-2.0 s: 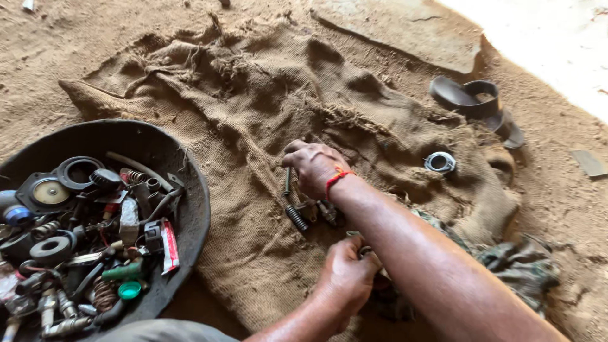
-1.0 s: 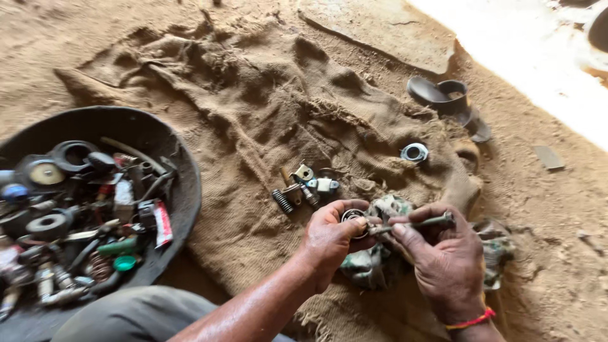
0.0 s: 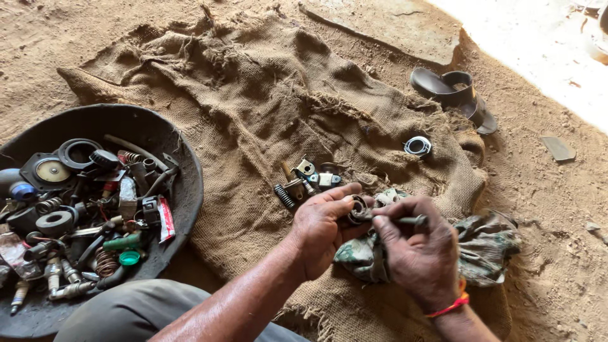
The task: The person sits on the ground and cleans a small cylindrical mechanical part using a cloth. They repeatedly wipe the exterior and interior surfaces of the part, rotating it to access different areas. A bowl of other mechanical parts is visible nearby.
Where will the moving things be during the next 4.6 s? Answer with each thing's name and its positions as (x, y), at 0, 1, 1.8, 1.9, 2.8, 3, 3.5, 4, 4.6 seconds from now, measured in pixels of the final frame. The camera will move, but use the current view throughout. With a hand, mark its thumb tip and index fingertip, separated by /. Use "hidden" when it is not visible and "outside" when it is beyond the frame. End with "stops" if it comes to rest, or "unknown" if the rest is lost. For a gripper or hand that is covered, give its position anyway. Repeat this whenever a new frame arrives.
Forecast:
small metal ball bearing: (357, 209) (358, 213) (358, 210) (355, 212) (352, 217) (354, 218) (356, 222) (375, 221) (367, 223)
long metal bolt: (397, 220) (396, 218) (408, 210) (429, 206) (409, 215) (414, 217) (409, 216) (420, 214) (406, 215)
green camouflage cloth rag: (418, 242) (430, 246) (425, 242) (414, 243) (427, 245) (430, 246) (428, 246) (433, 247) (438, 248)
left hand: (350, 198)/(360, 186) (347, 201)/(366, 191) (364, 222)/(369, 194) (366, 219)/(367, 195) (364, 223)/(368, 203) (362, 221)/(370, 203) (363, 221)/(372, 207) (381, 239)/(392, 206) (375, 240)/(381, 208)
right hand: (378, 218)/(387, 215) (375, 222)/(384, 213) (398, 209)/(406, 208) (412, 203)/(420, 203) (389, 214)/(399, 209) (393, 215)/(403, 211) (388, 214)/(398, 210) (396, 210)/(409, 206) (382, 218)/(393, 211)

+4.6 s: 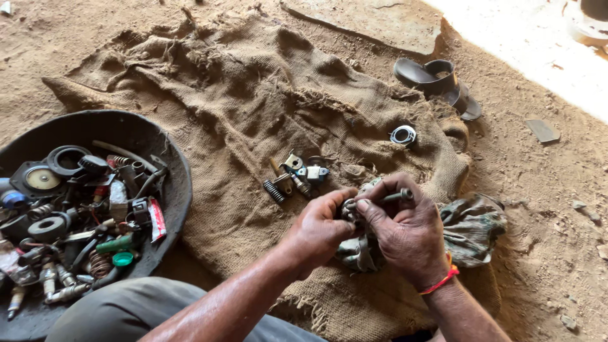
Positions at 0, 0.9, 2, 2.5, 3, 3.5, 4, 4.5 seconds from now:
small metal ball bearing: (350, 211) (344, 202) (340, 198) (339, 199) (343, 201) (337, 202) (342, 204) (341, 211)
left hand: (358, 226)/(364, 195) (336, 208)/(350, 185) (346, 208)/(349, 184) (345, 206)/(346, 185) (348, 218)/(346, 186) (346, 207)/(344, 187) (348, 216)/(349, 188) (352, 217)/(349, 199)

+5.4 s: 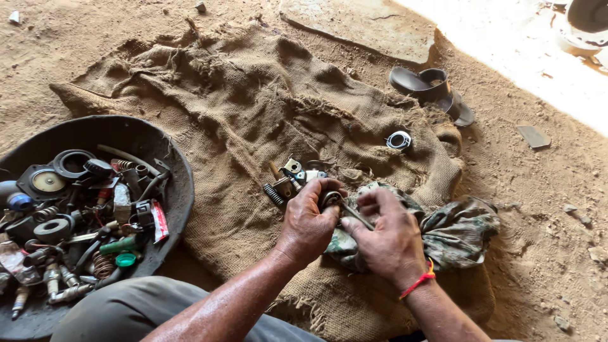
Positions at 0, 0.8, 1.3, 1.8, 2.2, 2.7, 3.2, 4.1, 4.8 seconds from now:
small metal ball bearing: (332, 202) (333, 199) (335, 202) (338, 204) (341, 206) (341, 209) (352, 213) stops
long metal bolt: (357, 216) (347, 205) hidden hidden hidden hidden hidden hidden hidden
green camouflage cloth rag: (418, 226) (420, 226) (418, 227) (420, 229) (424, 227) (423, 228) (434, 228) (424, 231) (424, 231)
left hand: (334, 207)/(339, 191) (337, 208)/(339, 182) (338, 213)/(346, 188) (340, 215)/(354, 192) (337, 209)/(342, 194) (341, 212)/(345, 200) (350, 226)/(357, 205) (338, 195)/(358, 199) (338, 194)/(359, 201)
right hand: (354, 215)/(363, 206) (353, 214)/(344, 203) (357, 216)/(347, 205) (359, 213)/(350, 207) (362, 214)/(360, 208) (362, 218)/(359, 207) (362, 221)/(371, 211) (367, 215)/(364, 209) (367, 216)/(360, 224)

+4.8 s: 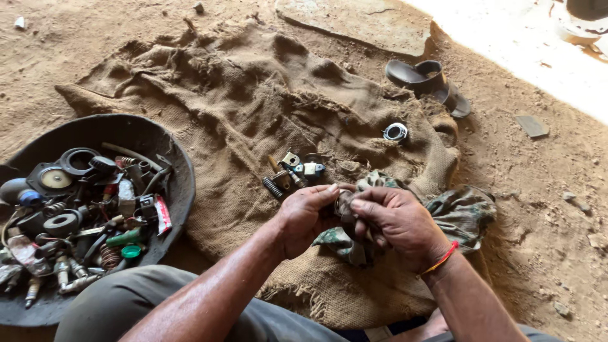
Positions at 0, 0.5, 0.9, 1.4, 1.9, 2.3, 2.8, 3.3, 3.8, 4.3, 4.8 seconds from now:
small metal ball bearing: (343, 203) (345, 204) (341, 206) (320, 199) (329, 198) (333, 205) (332, 207) (336, 203) (339, 214) (331, 205) (333, 205)
long metal bolt: hidden hidden hidden hidden hidden hidden (354, 203) (373, 190) (359, 196) hidden hidden
green camouflage cloth rag: (416, 217) (417, 218) (421, 217) (405, 219) (402, 219) (412, 218) (413, 216) (410, 220) (414, 218) (404, 216) (409, 216)
left hand: (333, 184)/(354, 190) (334, 184)/(352, 191) (336, 188)/(348, 193) (320, 177)/(326, 185) (314, 184)/(335, 190) (344, 196)/(346, 199) (341, 198)/(344, 199) (321, 190)/(343, 193) (342, 202)/(352, 202) (330, 197)/(339, 198) (337, 200)/(345, 199)
right hand: (361, 204)/(355, 212) (360, 205)/(354, 200) (351, 210)/(349, 209) (377, 199)/(374, 190) (368, 201)/(365, 197) (354, 204)/(355, 202) (351, 208)/(347, 195) (370, 196)/(371, 195) (352, 204)/(355, 199) (372, 207)/(364, 197) (358, 209)/(355, 201)

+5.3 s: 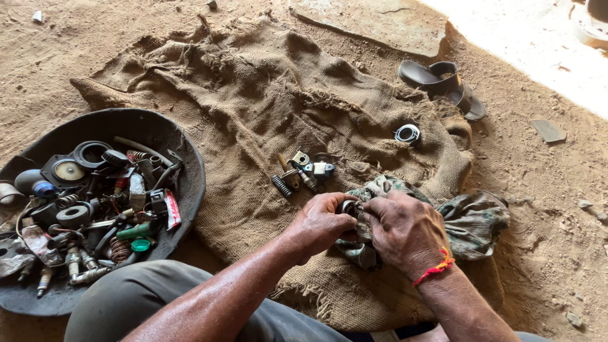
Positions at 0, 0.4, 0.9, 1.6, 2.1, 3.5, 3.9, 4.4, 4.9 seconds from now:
small metal ball bearing: (348, 208) (352, 210) (350, 206) (349, 206) (347, 210) (345, 203) (351, 209) (351, 211) (349, 221)
left hand: (353, 223)/(363, 214) (355, 223)/(365, 206) (347, 215)/(366, 201) (339, 191)/(359, 194) (347, 196)/(363, 196) (342, 174)/(353, 199) (352, 184)/(357, 203) (355, 189)/(360, 205) (358, 197)/(364, 214)
right hand: (366, 216)/(368, 211) (368, 213)/(366, 214) (361, 214)/(368, 206) (366, 211)/(366, 210) (366, 210)/(370, 203) (372, 206)/(369, 202) (365, 208)/(365, 208) (371, 213)/(374, 205) (364, 214)/(362, 218)

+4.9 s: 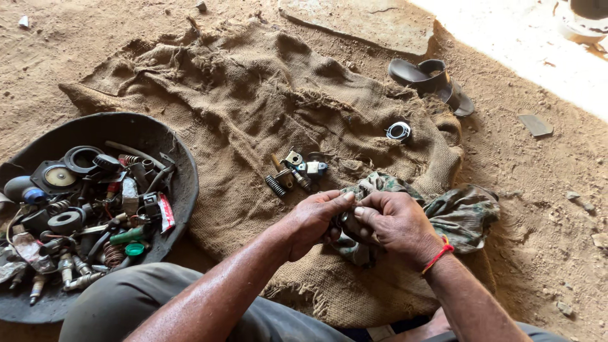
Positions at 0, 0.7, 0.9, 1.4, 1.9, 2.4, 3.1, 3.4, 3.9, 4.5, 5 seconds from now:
small metal ball bearing: (342, 218) (340, 205) (332, 199) (333, 205) hidden hidden hidden (341, 196) (339, 204) (341, 202) (343, 201)
green camouflage cloth rag: (420, 216) (419, 216) (414, 216) (419, 215) (418, 216) (418, 216) (414, 217) (399, 220) (417, 216) stops
left hand: (350, 194)/(357, 210) (338, 186)/(353, 198) (325, 181)/(345, 192) (333, 188)/(345, 202) (338, 189)/(353, 198) (343, 192)/(361, 194) (345, 192)/(363, 185) (335, 174)/(356, 188) (337, 173)/(343, 203) (349, 185)/(351, 203) (340, 180)/(345, 205)
right hand: (356, 211)/(355, 214) (362, 202)/(358, 209) (369, 198)/(364, 205) (356, 205)/(355, 207) (355, 212)/(359, 199) (353, 205)/(350, 211) (365, 200)/(356, 206) (381, 191)/(375, 186) (355, 205)/(348, 194) (351, 208)/(350, 208) (355, 203)/(357, 202)

